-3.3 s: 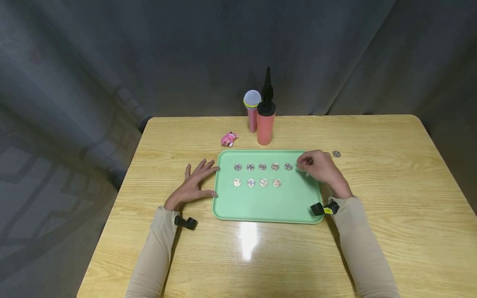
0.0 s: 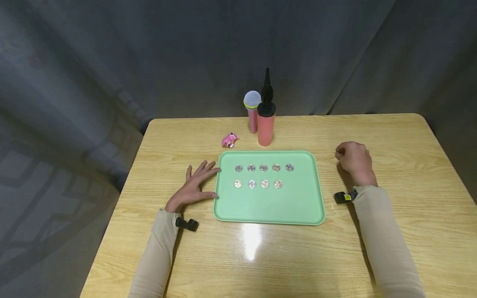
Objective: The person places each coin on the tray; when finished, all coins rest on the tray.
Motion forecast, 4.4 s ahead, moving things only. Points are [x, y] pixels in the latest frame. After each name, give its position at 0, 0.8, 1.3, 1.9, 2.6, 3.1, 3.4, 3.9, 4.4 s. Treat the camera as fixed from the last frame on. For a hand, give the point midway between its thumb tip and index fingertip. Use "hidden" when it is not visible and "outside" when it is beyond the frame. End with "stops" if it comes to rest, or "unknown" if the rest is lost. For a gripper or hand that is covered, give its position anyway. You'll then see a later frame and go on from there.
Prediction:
silver coin: [340, 154] [342, 155] [339, 159] [331, 162] [315, 169] [301, 176] [297, 179] [294, 182] [294, 183]
right hand: [342, 153] [345, 155] [345, 157] [338, 160] [321, 166] [307, 174] [302, 177] [297, 182] [297, 183]

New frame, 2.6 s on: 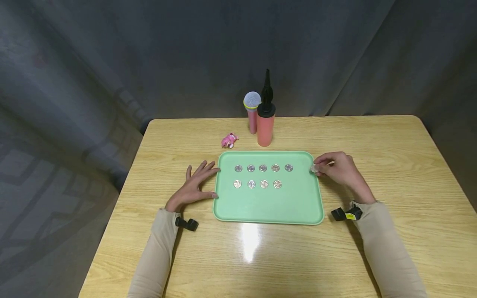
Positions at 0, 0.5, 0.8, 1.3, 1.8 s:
silver coin: [314, 169] [300, 176] [296, 179] [293, 182] [293, 183]
right hand: [320, 166] [306, 174] [301, 177] [296, 182] [296, 184]

